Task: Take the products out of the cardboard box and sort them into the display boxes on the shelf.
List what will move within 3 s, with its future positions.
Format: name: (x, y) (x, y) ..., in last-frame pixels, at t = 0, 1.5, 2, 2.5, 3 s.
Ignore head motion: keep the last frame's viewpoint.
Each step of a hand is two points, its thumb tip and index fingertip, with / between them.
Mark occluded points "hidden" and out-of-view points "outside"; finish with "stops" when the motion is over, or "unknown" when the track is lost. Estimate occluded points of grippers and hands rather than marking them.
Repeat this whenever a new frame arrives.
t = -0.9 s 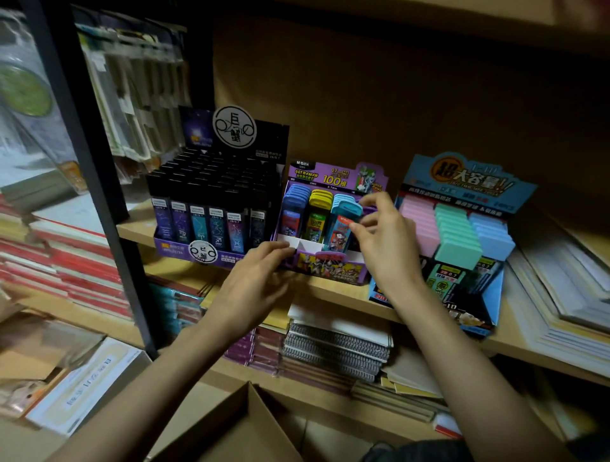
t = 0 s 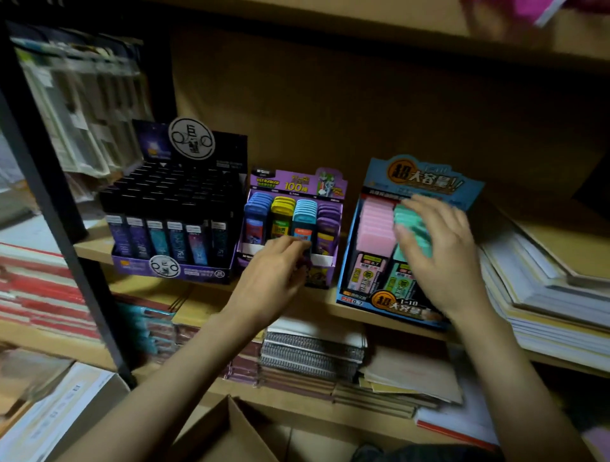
left hand: (304, 266)/(310, 235) (172, 264)/(143, 228) (164, 254)/(124, 235) (199, 259)/(191, 232) (360, 293)/(365, 257)
right hand: (393, 225)/(401, 204) (264, 267)/(265, 256) (276, 248)/(273, 243) (322, 233)/(313, 224) (454, 236)/(454, 234)

